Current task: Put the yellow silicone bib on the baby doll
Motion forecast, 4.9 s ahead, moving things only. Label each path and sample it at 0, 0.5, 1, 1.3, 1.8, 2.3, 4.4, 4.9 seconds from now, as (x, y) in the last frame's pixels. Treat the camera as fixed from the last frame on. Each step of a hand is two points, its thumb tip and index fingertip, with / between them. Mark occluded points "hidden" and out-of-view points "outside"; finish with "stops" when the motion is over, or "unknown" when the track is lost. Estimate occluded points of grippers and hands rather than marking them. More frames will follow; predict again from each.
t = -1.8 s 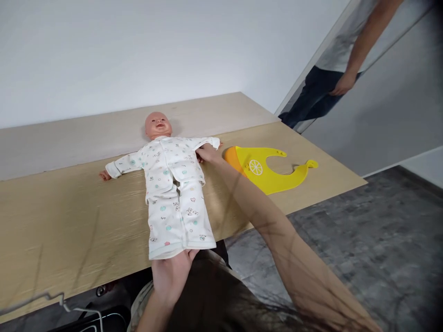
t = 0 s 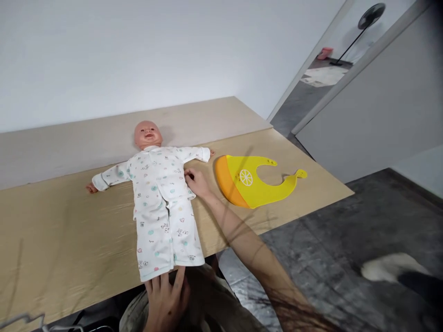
left hand: (180, 276)/(182, 262) (188, 276)/(188, 259) (175, 278)/(176, 260) (176, 278)/(179, 260) (177, 276)/(177, 259) (178, 276)/(177, 259) (180, 284)/(179, 265) (130, 277)/(131, 265)

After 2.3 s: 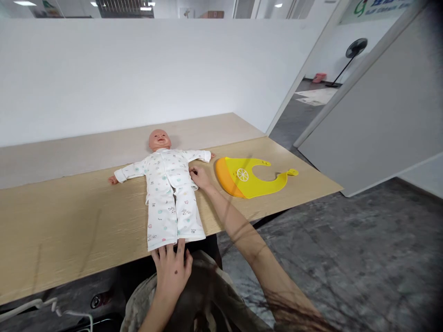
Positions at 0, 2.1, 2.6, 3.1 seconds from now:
left hand: (183, 250)/(182, 236) (184, 255)/(184, 238) (146, 236)/(147, 228) (142, 203)/(141, 205)

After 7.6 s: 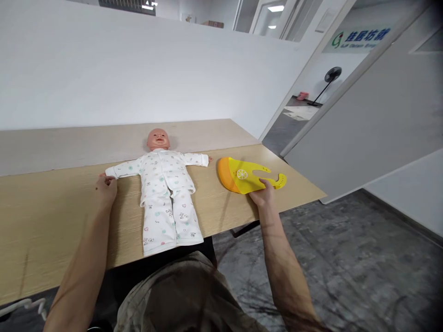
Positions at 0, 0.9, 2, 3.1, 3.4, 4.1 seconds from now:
yellow silicone bib: (246, 176) (218, 155) (166, 154) (164, 162) stops
left hand: (115, 182)/(115, 180) (141, 142)/(145, 145) (136, 129)/(130, 125) (146, 145)/(141, 141) (149, 146)/(149, 147) (144, 144)/(147, 142)
right hand: (257, 180)/(256, 175) (245, 143)/(232, 142) (177, 125)/(170, 118) (173, 140)/(171, 141) (172, 141)/(169, 142) (173, 133)/(170, 140)

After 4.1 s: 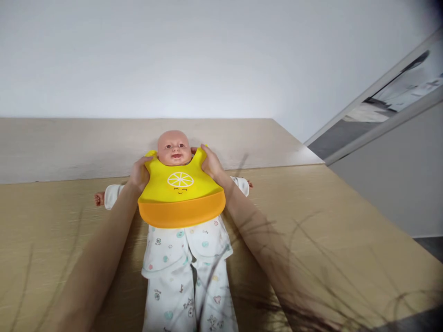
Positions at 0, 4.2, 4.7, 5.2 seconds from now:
yellow silicone bib: (181, 186) (182, 197) stops
baby doll in white pajamas: (186, 232) (186, 241) stops

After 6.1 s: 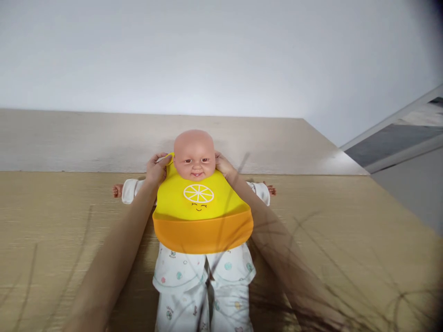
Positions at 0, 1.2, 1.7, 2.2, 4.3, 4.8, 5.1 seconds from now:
left hand: (173, 156)/(166, 156) (177, 160)/(177, 161) (177, 159)/(176, 162) (175, 160)/(178, 161) (175, 163)/(175, 163) (175, 165)/(175, 167) (175, 167)/(176, 168)

